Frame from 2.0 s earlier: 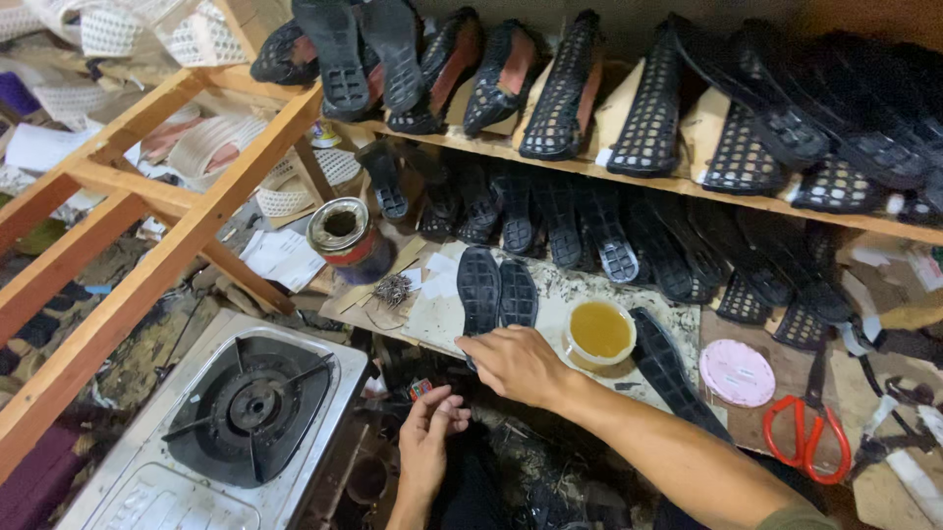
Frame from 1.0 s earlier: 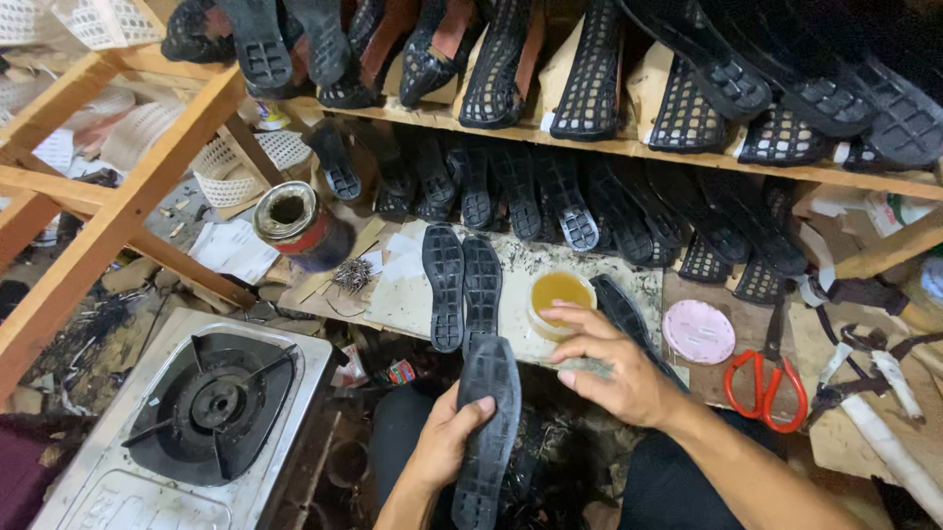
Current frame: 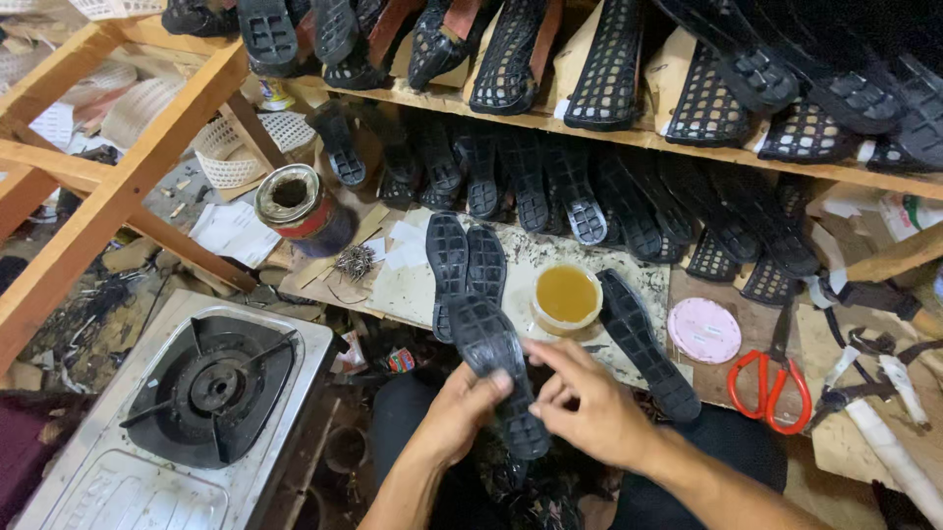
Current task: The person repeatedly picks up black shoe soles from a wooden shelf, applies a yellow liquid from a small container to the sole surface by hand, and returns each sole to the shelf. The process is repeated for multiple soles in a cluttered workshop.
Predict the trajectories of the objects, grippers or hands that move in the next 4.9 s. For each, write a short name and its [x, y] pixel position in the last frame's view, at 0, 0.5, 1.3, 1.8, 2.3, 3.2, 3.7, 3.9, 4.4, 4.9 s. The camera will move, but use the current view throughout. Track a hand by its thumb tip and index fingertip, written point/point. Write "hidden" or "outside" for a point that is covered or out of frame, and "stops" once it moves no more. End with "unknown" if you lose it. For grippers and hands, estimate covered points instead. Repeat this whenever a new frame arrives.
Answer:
black rubber shoe sole: [498, 374] [499, 382] [511, 383] [500, 356] [483, 339] [517, 395] [495, 397] [500, 404] [516, 413] [518, 403]
left hand: [507, 379]/[513, 360] [501, 388]/[507, 369] [510, 397]/[522, 355] [507, 370]/[506, 329] [496, 365]/[487, 316] [447, 375]/[491, 364] [497, 386]/[502, 366] [493, 388]/[502, 357] [517, 393]/[532, 355] [514, 383]/[526, 349]
right hand: [542, 413]/[529, 352] [568, 338]/[573, 283] [565, 392]/[539, 378] [572, 398]/[538, 385] [564, 402]/[541, 401] [583, 344]/[583, 280] [561, 336]/[569, 299] [575, 334]/[584, 332] [577, 359]/[544, 335] [562, 393]/[528, 389]

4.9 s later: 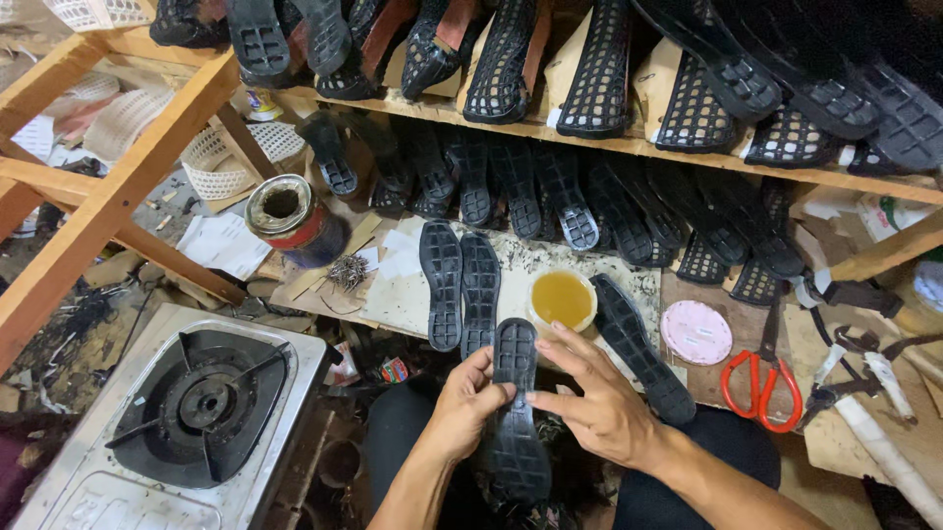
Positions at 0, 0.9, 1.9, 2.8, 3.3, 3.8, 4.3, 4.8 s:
black rubber shoe sole: [516, 409] [491, 399] [502, 378] [480, 336] [513, 377] [500, 380] [498, 437] [485, 367]
left hand: [512, 390]/[523, 355] [489, 409]/[486, 363] [506, 413]/[512, 351] [504, 367]/[487, 322] [516, 405]/[523, 359] [501, 416]/[516, 362] [457, 493]/[506, 453] [396, 431]/[422, 370]
right hand: [560, 398]/[526, 395] [571, 346]/[577, 307] [568, 403]/[529, 394] [560, 396]/[529, 389] [572, 377]/[533, 353] [588, 394]/[551, 390] [584, 441]/[513, 367] [561, 381]/[505, 280]

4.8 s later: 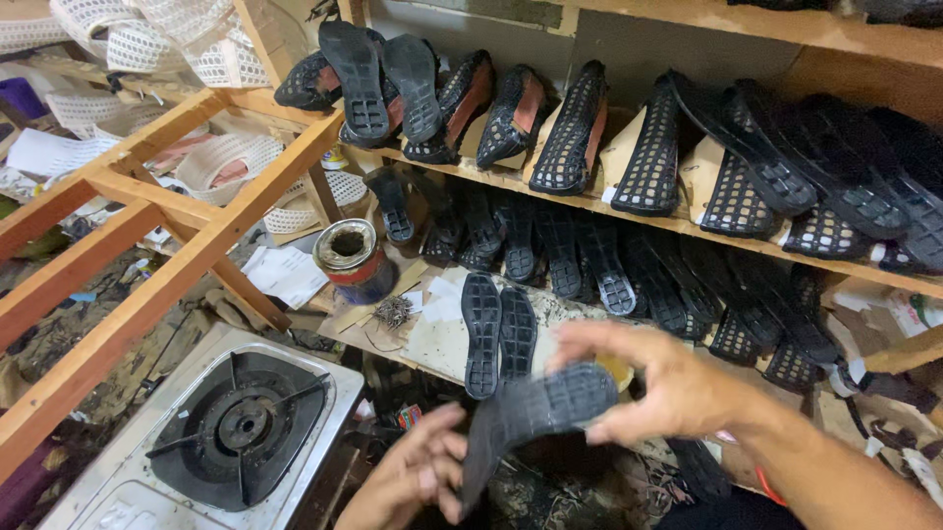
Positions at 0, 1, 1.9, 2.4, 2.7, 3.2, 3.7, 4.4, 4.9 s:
black rubber shoe sole: [530, 415] [469, 112] stops
black rubber shoe sole: [480, 333] [480, 333] [465, 402] [489, 431] [537, 463] [539, 456] [546, 435] [533, 411] [554, 439]
left hand: [430, 473]/[458, 415] [436, 435]/[435, 408] [458, 372]/[472, 356] [468, 418]/[479, 406] [523, 442]/[534, 418] [524, 427]/[534, 401] [530, 427]/[540, 406] [504, 399]/[504, 376] [537, 455]/[548, 417]
right hand: [603, 437]/[553, 334] [473, 255]/[477, 200] [524, 498]/[514, 474] [596, 410]/[603, 373] [608, 434]/[590, 409] [592, 471]/[561, 456] [570, 455]/[564, 408] [595, 444]/[604, 414] [588, 454]/[569, 412]

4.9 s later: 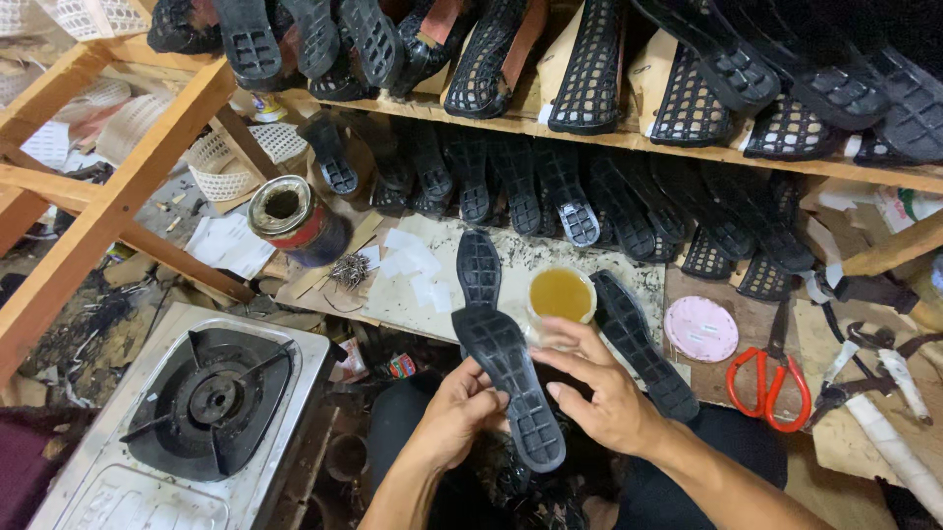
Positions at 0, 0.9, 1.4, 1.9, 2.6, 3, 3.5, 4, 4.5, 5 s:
black rubber shoe sole: [510, 386] [494, 360] [459, 339] [490, 368] [507, 391] [514, 397] [522, 394] [498, 387] [513, 394] [494, 365]
left hand: [505, 397]/[516, 359] [499, 380]/[493, 327] [487, 364]/[458, 319] [488, 408]/[501, 379] [506, 395]/[503, 356] [508, 389]/[516, 347] [519, 393]/[522, 352] [504, 403]/[501, 348] [510, 420]/[525, 368] [501, 402]/[508, 343]
right hand: [554, 392]/[532, 354] [565, 398]/[538, 384] [565, 391]/[538, 374] [575, 370]/[583, 300] [556, 343]/[560, 299] [560, 375]/[547, 349] [569, 369]/[528, 349] [562, 338]/[558, 295] [565, 386]/[537, 364] [559, 396]/[528, 401]

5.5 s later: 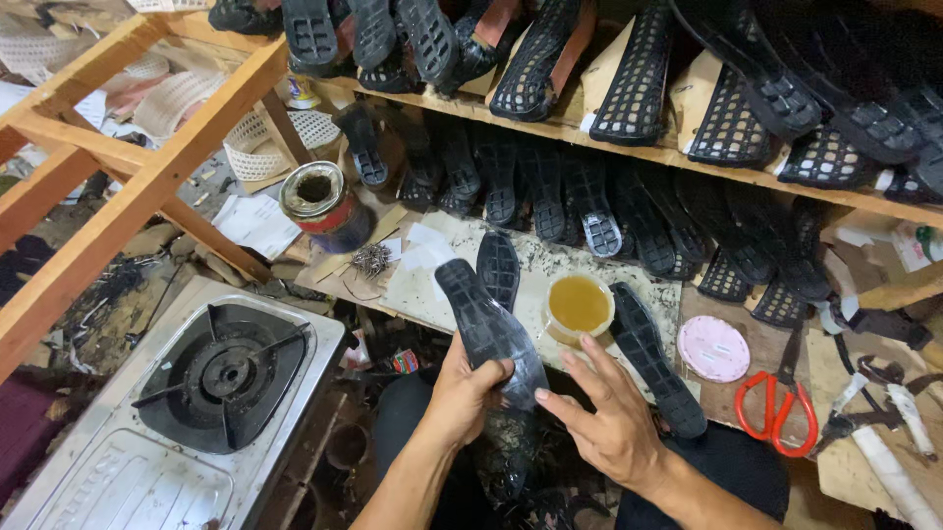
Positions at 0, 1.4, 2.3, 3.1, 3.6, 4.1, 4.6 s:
black rubber shoe sole: [491, 333] [586, 37] [507, 44] stops
black rubber shoe sole: [498, 272] [498, 272] [498, 272] [448, 358] [493, 413] [522, 411] [511, 382]
left hand: [507, 363]/[499, 321] [434, 378]/[431, 344] [439, 383]/[444, 360] [455, 348]/[468, 332] [480, 378]/[496, 367] [508, 379]/[528, 361] [488, 340]/[505, 329]
right hand: [560, 408]/[537, 394] [601, 130]/[697, 33] [476, 319]/[461, 286] [531, 406]/[536, 370] [584, 356]/[597, 355] [572, 402]/[540, 388] [548, 431]/[545, 389]

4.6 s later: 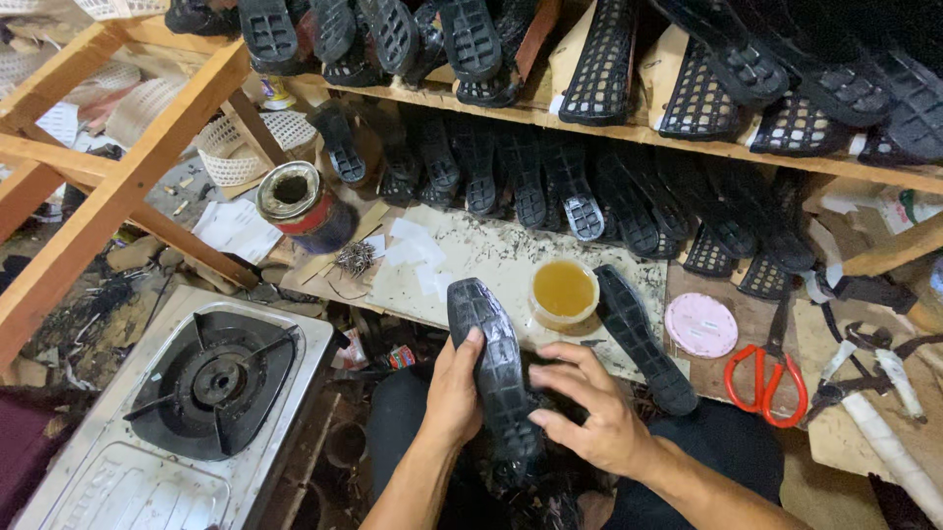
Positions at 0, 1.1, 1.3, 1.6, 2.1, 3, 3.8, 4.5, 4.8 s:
black rubber shoe sole: [495, 371] [477, 354] [470, 341] [459, 336] [529, 402] [510, 394] [503, 367] [487, 380] [505, 382]
left hand: [475, 331]/[492, 319] [492, 365]/[499, 335] [487, 351]/[490, 325] [501, 350]/[491, 321] [476, 405]/[513, 377] [507, 387]/[516, 344] [505, 362]/[507, 333] [494, 405]/[501, 355] [509, 409]/[523, 355]
right hand: [538, 418]/[533, 376] [561, 400]/[539, 394] [559, 392]/[538, 382] [555, 389]/[538, 367] [584, 337]/[585, 275] [557, 372]/[542, 339] [548, 401]/[536, 366] [566, 334]/[580, 330] [563, 392]/[528, 370]

